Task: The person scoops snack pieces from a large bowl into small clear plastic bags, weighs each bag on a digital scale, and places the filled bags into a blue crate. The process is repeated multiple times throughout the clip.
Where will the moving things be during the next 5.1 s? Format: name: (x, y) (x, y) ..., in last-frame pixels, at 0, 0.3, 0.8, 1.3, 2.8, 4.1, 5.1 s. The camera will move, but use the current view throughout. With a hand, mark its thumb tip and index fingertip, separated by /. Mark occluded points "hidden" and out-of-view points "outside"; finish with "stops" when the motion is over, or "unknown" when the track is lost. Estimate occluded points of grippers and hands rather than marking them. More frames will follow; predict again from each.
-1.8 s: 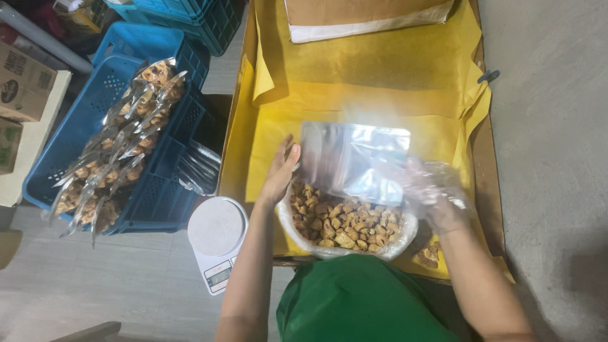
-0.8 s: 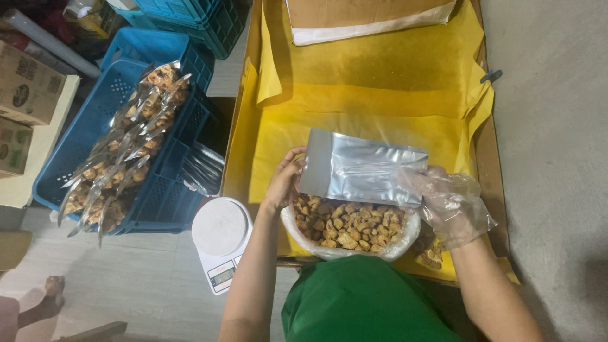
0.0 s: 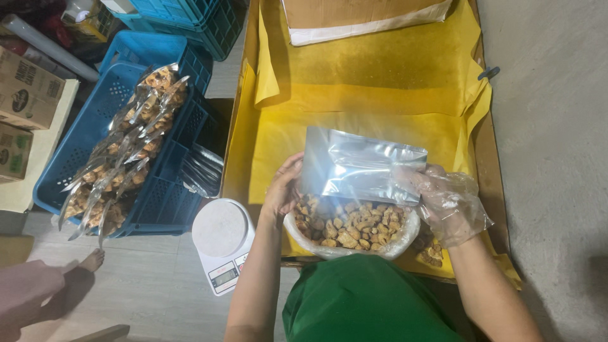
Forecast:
clear and silver zip pouch: (364, 166) (367, 168) (365, 162) (366, 164) (371, 175) (242, 180) (258, 184)
left hand: (299, 164)/(307, 155) (315, 165)/(312, 147) (308, 156)/(304, 143) (305, 159)/(309, 150) (309, 162)/(314, 171) (221, 197)/(224, 169) (228, 207)/(233, 178)
right hand: (418, 172)/(411, 169) (418, 174)/(410, 172) (415, 167)/(412, 165) (413, 169)/(410, 165) (457, 170)/(434, 158) (340, 228)/(333, 204) (341, 225)/(328, 198)

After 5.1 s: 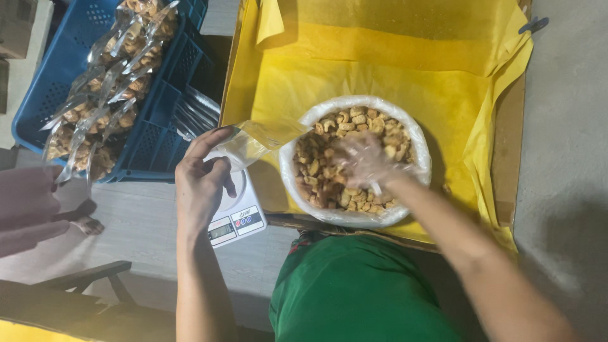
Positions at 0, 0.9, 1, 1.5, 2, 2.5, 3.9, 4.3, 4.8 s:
clear and silver zip pouch: (258, 142) (276, 161) (284, 160) (296, 155) (372, 161) (383, 153) (325, 124) (321, 131) (308, 133)
handful of golden snack pieces: hidden hidden hidden (352, 182) (412, 134) (411, 137) hidden hidden hidden
left hand: (224, 166)/(229, 132) (243, 180)/(251, 150) (251, 179)/(263, 148) (273, 171)/(286, 135) (357, 177)/(363, 136) (383, 171)/(370, 121) (308, 131)/(304, 93) (304, 136)/(301, 102) (290, 146)/(286, 109)
right hand: (345, 189)/(333, 159) (340, 194)/(332, 155) (343, 191)/(324, 151) (341, 185)/(342, 172) (437, 122)/(415, 112) (426, 131)/(432, 112) (357, 162)/(374, 133) (342, 173)/(363, 147) (361, 184)/(350, 166)

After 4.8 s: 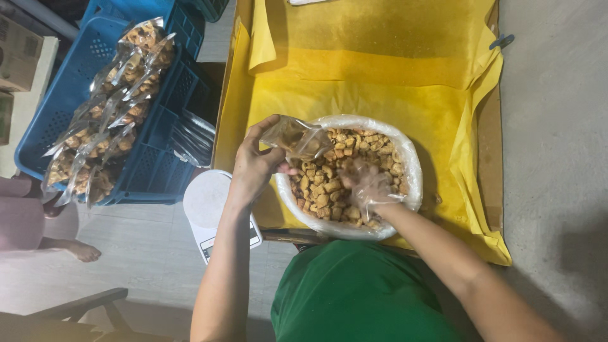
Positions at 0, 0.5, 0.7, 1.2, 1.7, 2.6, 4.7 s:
clear and silver zip pouch: (298, 139) (327, 159) (363, 166) (379, 162) (371, 166) (315, 177) (344, 159)
handful of golden snack pieces: (356, 180) (386, 153) (403, 139) (395, 144) hidden hidden hidden
handful of golden snack pieces: hidden hidden hidden hidden hidden (341, 152) (356, 140)
left hand: (282, 151)/(278, 118) (315, 185)/(317, 138) (357, 185)/(354, 144) (380, 184)/(367, 138) (364, 170)/(367, 142) (292, 201)/(304, 167) (328, 170)/(339, 144)
right hand: (353, 191)/(342, 174) (402, 141)/(385, 120) (428, 130)/(415, 101) (419, 110)/(419, 107) (408, 114)/(400, 99) (327, 159)/(334, 134) (381, 121)/(376, 89)

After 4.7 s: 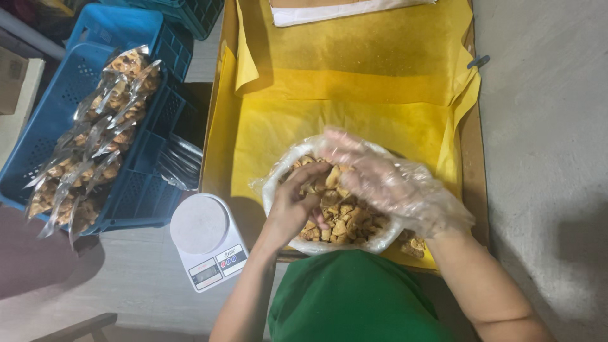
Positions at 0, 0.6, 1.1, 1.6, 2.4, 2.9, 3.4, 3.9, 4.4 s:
clear and silver zip pouch: (329, 190) (324, 184) (315, 174) (322, 169) (274, 211) (152, 238) (148, 235) (166, 226) (245, 172)
single golden snack piece: hidden (353, 128) (353, 128) (357, 109) hidden hidden hidden hidden hidden
left hand: (313, 200)/(324, 173) (300, 211)/(315, 180) (296, 206)/(305, 180) (301, 185)/(313, 155) (251, 220)/(265, 186) (124, 242)/(121, 213) (98, 235)/(63, 226) (163, 243)/(151, 231) (201, 134)/(198, 137)
right hand: (361, 159)/(355, 129) (383, 111)/(367, 109) (358, 139)/(351, 139) (351, 111)/(350, 105) (357, 180)/(359, 169) (324, 190)/(323, 175) (334, 186)/(333, 173) (342, 187)/(340, 174) (333, 189)/(327, 177)

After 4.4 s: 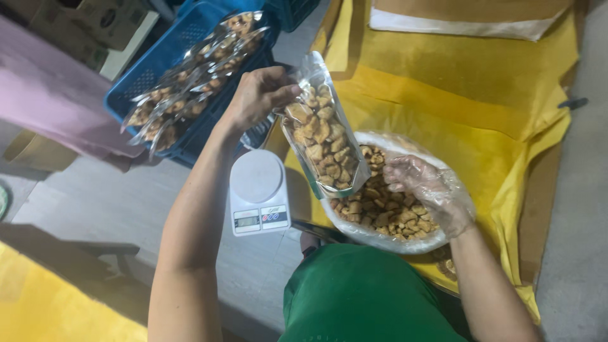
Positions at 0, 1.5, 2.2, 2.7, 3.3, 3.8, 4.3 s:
clear and silver zip pouch: (322, 133) (385, 206) (379, 211) (385, 201) (216, 133) (78, 77) (115, 90)
left hand: (297, 89)/(292, 93) (371, 165)/(376, 135) (370, 168)/(372, 164) (323, 158)/(309, 159) (215, 150)/(234, 114) (86, 97)/(79, 70) (133, 114)/(122, 93)
right hand: (394, 173)/(389, 163) (442, 172)/(407, 131) (403, 164)/(404, 139) (410, 157)/(399, 143) (235, 116)/(226, 111) (123, 78)/(114, 68) (157, 85)/(151, 78)

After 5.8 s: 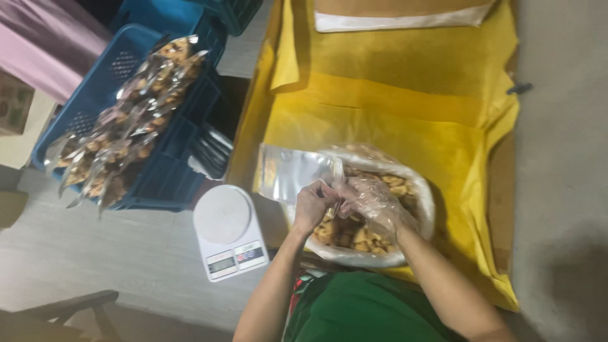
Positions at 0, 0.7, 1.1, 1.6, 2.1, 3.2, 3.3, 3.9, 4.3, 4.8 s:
clear and silver zip pouch: (298, 175) (354, 156) (335, 148) (348, 172) (354, 173) (355, 181) (353, 178) (369, 188) (364, 177) (261, 167)
left hand: (338, 194)/(333, 195) (372, 190)/(374, 183) (338, 183)/(332, 142) (291, 152)/(282, 133) (276, 158)/(290, 153) (303, 167)/(298, 154) (299, 165)/(299, 155) (303, 165)/(310, 168) (351, 176)/(362, 164) (234, 184)/(251, 148)
right hand: (339, 187)/(334, 192) (385, 182)/(375, 183) (366, 161)/(362, 169) (401, 176)/(388, 163) (425, 186)/(410, 174) (393, 192)/(385, 173) (395, 195)/(385, 175) (467, 193)/(434, 177) (367, 172)/(356, 158) (330, 165)/(333, 149)

